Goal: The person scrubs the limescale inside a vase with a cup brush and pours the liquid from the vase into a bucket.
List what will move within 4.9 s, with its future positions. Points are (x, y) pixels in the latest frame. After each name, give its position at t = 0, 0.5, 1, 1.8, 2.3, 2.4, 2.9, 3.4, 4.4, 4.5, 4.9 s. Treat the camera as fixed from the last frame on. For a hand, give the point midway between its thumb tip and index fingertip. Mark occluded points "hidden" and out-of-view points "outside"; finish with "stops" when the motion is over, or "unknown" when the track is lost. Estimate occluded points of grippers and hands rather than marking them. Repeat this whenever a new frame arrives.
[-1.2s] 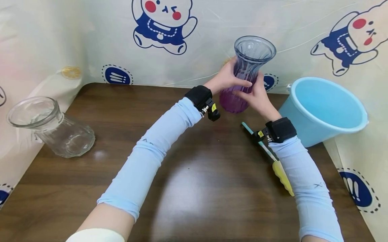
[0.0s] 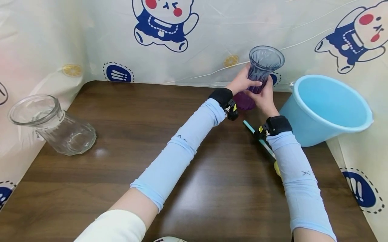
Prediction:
left hand: (253, 71) (253, 75) (252, 78) (226, 103) (203, 105) (197, 108) (179, 114) (160, 119) (118, 122) (113, 121) (91, 117)
right hand: (250, 81) (250, 85) (250, 86) (246, 101) (224, 108) (221, 108) (203, 111) (185, 112) (148, 113) (144, 112) (127, 107)

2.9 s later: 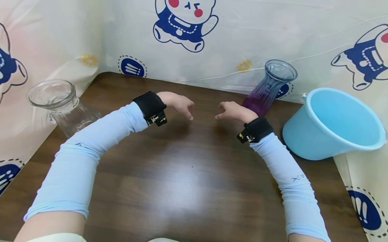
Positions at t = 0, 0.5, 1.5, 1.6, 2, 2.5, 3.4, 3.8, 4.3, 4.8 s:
left hand: (188, 113) (169, 116) (129, 113) (124, 112) (104, 106) (70, 96) (27, 103) (49, 103) (54, 100) (57, 103)
right hand: (212, 113) (194, 111) (158, 108) (154, 107) (139, 100) (115, 93) (83, 98) (78, 105) (73, 110) (69, 112)

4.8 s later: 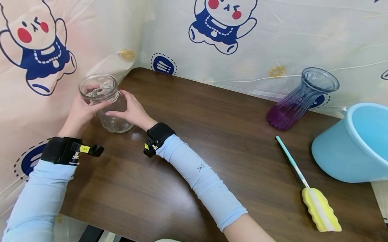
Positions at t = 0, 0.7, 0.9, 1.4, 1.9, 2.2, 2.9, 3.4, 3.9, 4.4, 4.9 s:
clear glass vase: (108, 105) (124, 99) (132, 97) (156, 98) (185, 101) (202, 104) (230, 121) (235, 134) (232, 140) stops
left hand: (98, 93) (116, 88) (124, 87) (150, 88) (181, 91) (199, 95) (229, 113) (233, 127) (230, 134) stops
right hand: (107, 101) (113, 93) (123, 92) (148, 91) (180, 95) (194, 100) (221, 120) (228, 133) (226, 139) (227, 140) (238, 143)

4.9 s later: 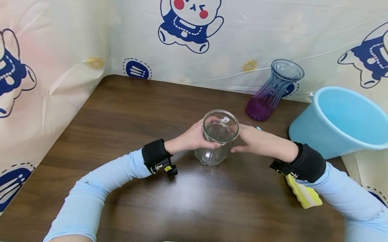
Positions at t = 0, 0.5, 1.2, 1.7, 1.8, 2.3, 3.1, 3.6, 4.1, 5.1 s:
yellow sponge cup brush with teal handle: (288, 169) (288, 169) (288, 169) (289, 169) (289, 169) (289, 169) (290, 155) (295, 139) (309, 126) hidden
right hand: (222, 140) (241, 127) (253, 127) (255, 132) (256, 135) (256, 137) (263, 119) (293, 95) (342, 79) unknown

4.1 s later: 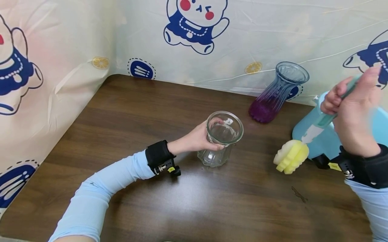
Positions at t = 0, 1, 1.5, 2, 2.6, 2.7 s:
yellow sponge cup brush with teal handle: (315, 129) hidden hidden (301, 97) (280, 105) (278, 106)

